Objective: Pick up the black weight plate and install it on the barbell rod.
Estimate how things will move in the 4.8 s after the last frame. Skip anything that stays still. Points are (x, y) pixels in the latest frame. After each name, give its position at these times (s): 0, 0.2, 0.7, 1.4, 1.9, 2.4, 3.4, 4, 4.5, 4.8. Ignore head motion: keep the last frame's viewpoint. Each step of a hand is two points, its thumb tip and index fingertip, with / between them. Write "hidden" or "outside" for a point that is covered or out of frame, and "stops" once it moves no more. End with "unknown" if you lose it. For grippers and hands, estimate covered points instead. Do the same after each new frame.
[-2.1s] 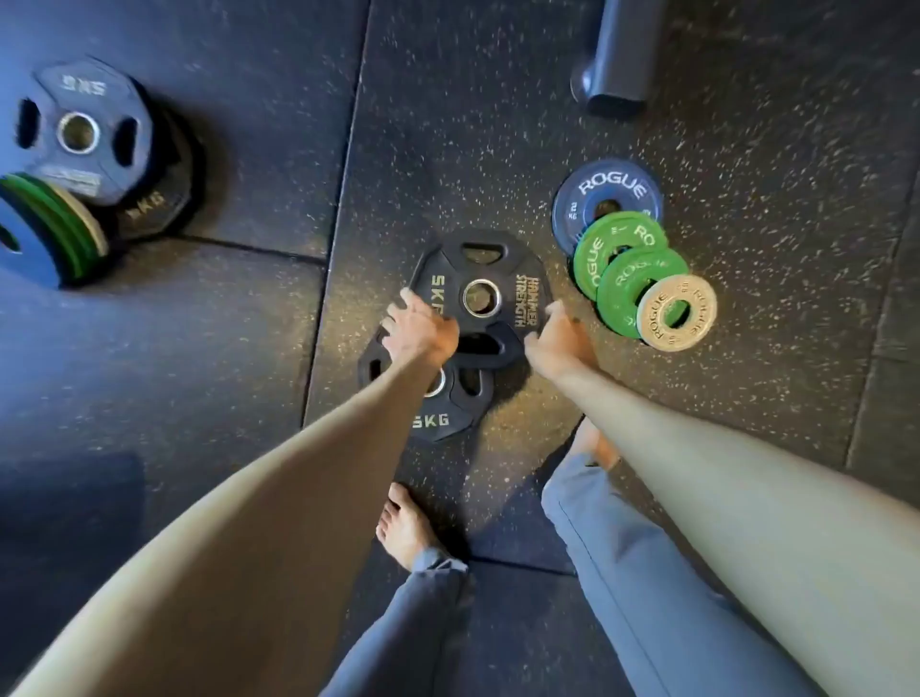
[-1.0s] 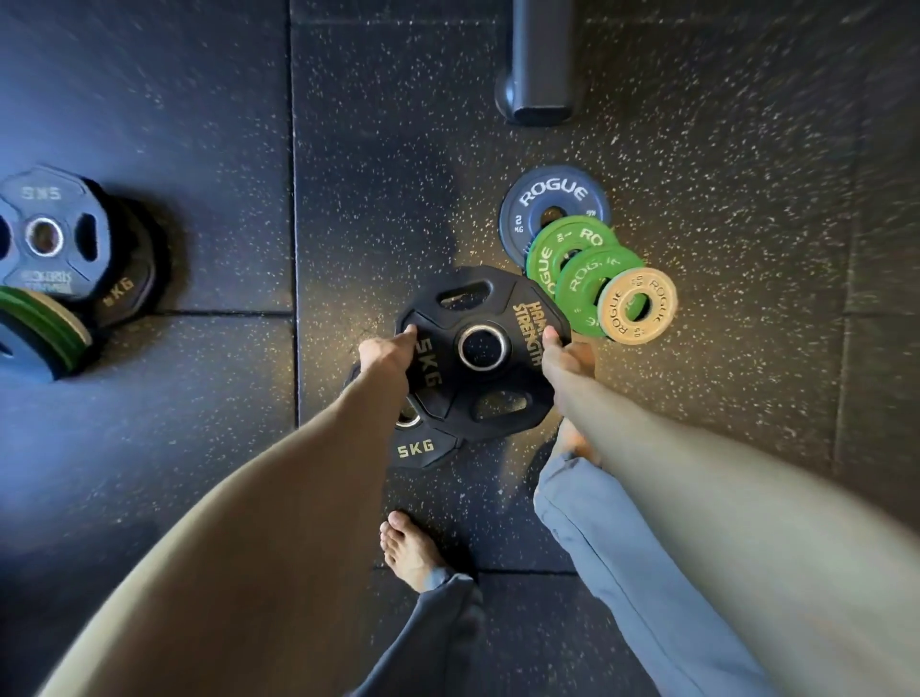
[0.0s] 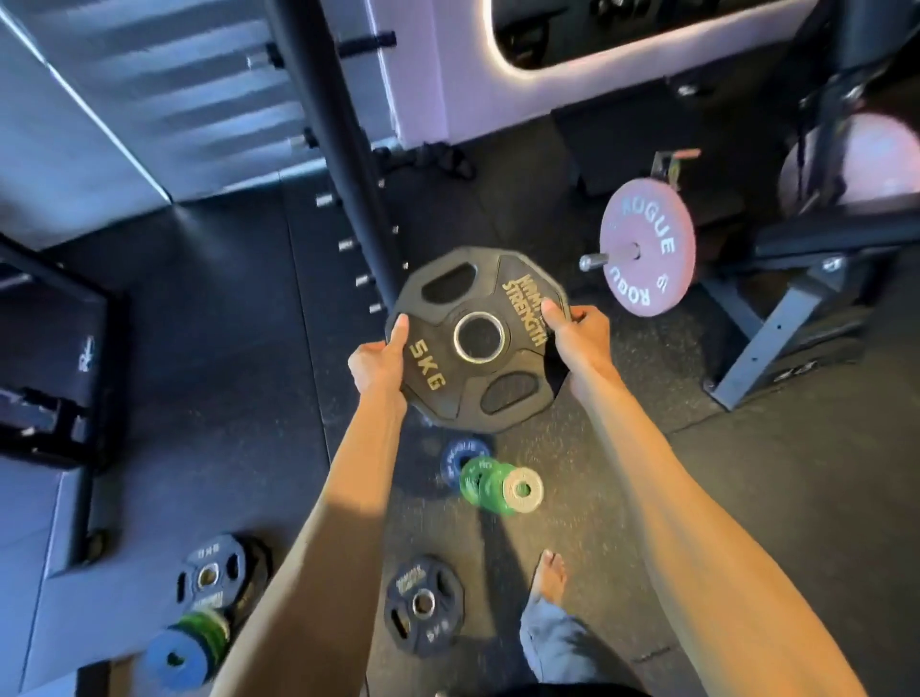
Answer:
black 5 kg weight plate: (479, 338) (519, 263) (566, 139) (554, 23) outside outside outside outside outside outside
left hand: (406, 317)/(395, 355) (440, 240)/(428, 276) (492, 109)/(478, 142) outside/(494, 30) outside outside outside outside outside outside
right hand: (542, 301)/(552, 318) (594, 216)/(602, 235) (649, 89)/(648, 118) outside/(611, 10) outside outside outside outside outside outside

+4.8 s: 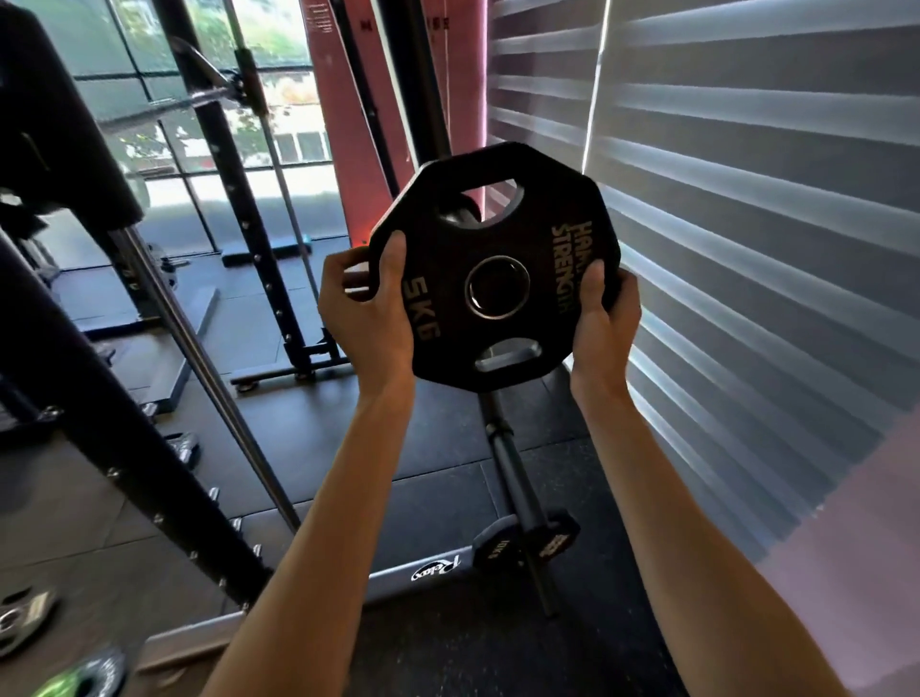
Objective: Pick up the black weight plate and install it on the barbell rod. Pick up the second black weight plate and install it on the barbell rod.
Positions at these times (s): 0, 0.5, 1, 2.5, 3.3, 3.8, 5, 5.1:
black 5 kg weight plate: (496, 282) (466, 232) (460, 220) hidden hidden hidden hidden hidden
left hand: (393, 233)/(382, 252) (383, 203)/(376, 220) (384, 201)/(374, 218) outside outside outside outside outside
right hand: (594, 265)/(594, 263) (539, 214)/(548, 216) (527, 203)/(533, 203) outside outside outside outside outside

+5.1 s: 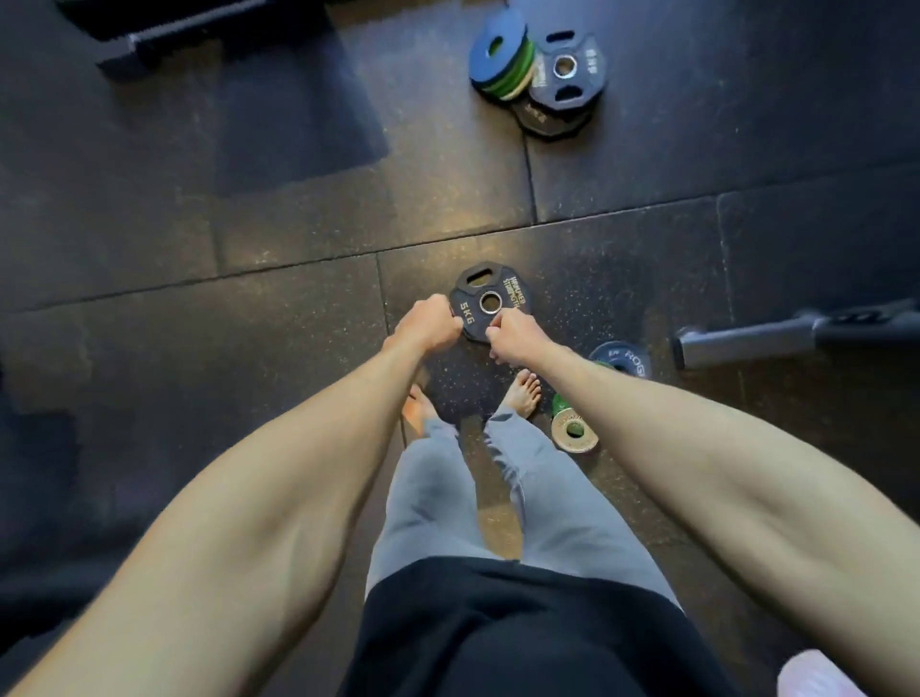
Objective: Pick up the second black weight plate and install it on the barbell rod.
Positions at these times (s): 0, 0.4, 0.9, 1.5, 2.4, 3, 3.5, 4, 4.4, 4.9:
black 5 kg weight plate: (490, 302) (490, 302) (490, 302) (490, 308) (686, 329) outside outside outside hidden hidden
left hand: (459, 319)/(449, 322) (475, 296)/(467, 299) (478, 279)/(470, 258) (476, 274)/(475, 261) (667, 266)/(662, 247) outside outside unknown
right hand: (491, 328)/(492, 338) (499, 328)/(491, 336) (508, 329)/(521, 337) (433, 332)/(421, 335) (736, 391)/(750, 409) outside outside unknown

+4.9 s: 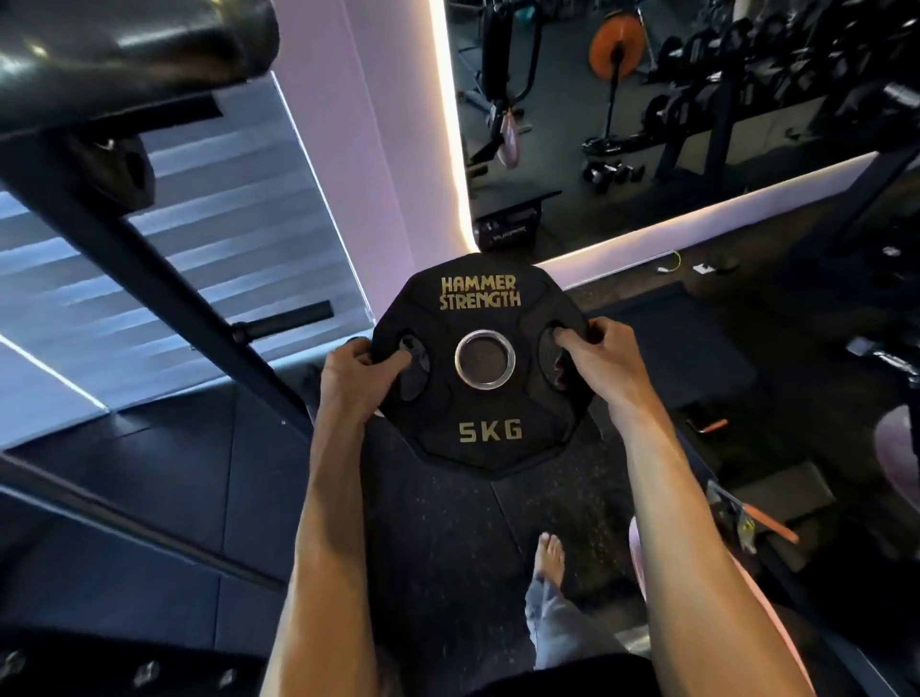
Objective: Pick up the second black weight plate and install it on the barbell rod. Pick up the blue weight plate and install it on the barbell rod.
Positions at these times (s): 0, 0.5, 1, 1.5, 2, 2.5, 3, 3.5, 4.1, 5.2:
black 5 kg weight plate: (484, 361) (489, 210) (410, 134) (317, 112) (234, 118) (185, 119) (165, 137) (110, 144) (97, 143) hidden
left hand: (408, 353)/(401, 356) (441, 197)/(425, 218) (366, 123)/(347, 143) (292, 79)/(275, 91) (235, 76)/(220, 88) (181, 80)/(163, 89) (164, 104)/(139, 109) (109, 98)/(69, 94) (309, 356)/(316, 364) (678, 667)/(670, 648)
right hand: (554, 326)/(558, 336) (535, 176)/(540, 185) (446, 101)/(447, 109) (345, 81)/(342, 91) (258, 69)/(249, 81) (212, 62)/(201, 73) (198, 83)/(185, 85) (150, 96)/(142, 110) (290, 314)/(293, 333) (623, 661)/(600, 648)

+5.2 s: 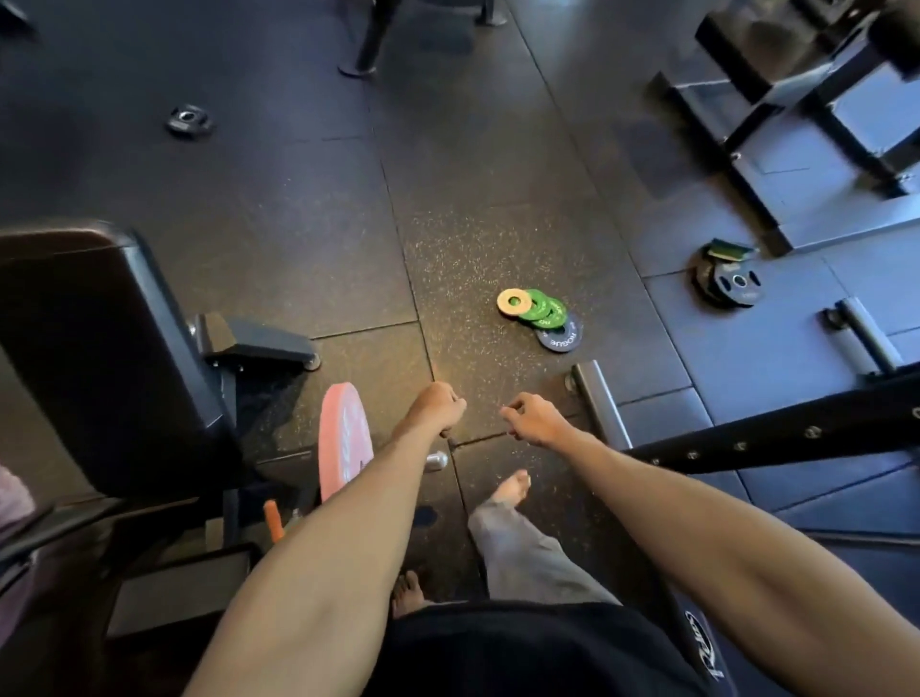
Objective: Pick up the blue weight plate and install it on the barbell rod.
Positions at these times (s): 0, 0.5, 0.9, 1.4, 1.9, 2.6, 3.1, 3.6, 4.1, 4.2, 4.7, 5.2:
blue Rogue weight plate: (559, 332) (559, 332) (559, 332) (559, 332) (559, 332) (559, 332) (562, 329) (578, 316) (631, 288) (637, 278) (622, 303) (593, 454)
left hand: (460, 404)/(461, 416) (548, 297)/(543, 305) (577, 256)/(568, 262) (571, 259)/(564, 261) (566, 299)/(561, 300) (566, 332)/(581, 326) (576, 322)/(583, 325) (588, 307)/(592, 309) (643, 279)/(650, 283) (653, 270)/(660, 275) (666, 300)/(639, 312) (663, 479)/(647, 465)
right hand: (501, 412)/(511, 426) (572, 322)/(573, 333) (591, 283)/(585, 289) (583, 280)/(574, 284) (566, 324)/(558, 331) (564, 334)/(580, 349) (571, 336)/(577, 345) (582, 318)/(590, 320) (639, 295)/(646, 298) (648, 284)/(656, 288) (644, 315)/(634, 322) (563, 496)/(543, 505)

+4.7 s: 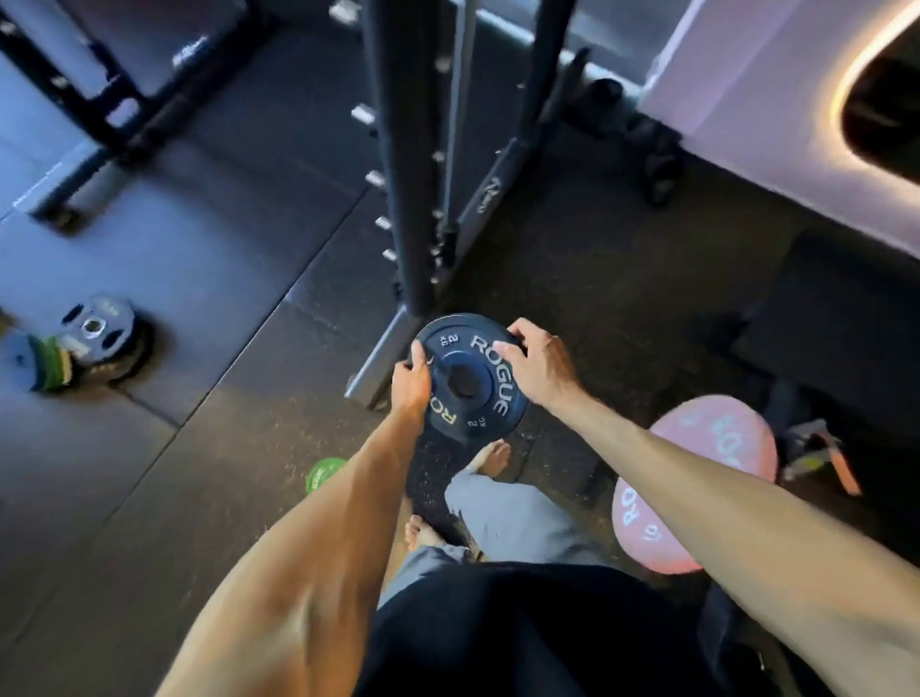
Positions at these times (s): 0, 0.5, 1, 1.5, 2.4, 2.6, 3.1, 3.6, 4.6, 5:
blue Rogue weight plate: (464, 379) (636, 297) (702, 228) (755, 134) outside outside outside outside outside outside
left hand: (418, 341)/(424, 363) (630, 233)/(601, 256) (712, 166)/(676, 181) (763, 70)/(726, 93) outside outside outside outside outside outside
right hand: (495, 343)/(505, 346) (703, 291)/(700, 303) (768, 230)/(746, 249) (817, 136)/(795, 155) outside outside outside outside outside outside

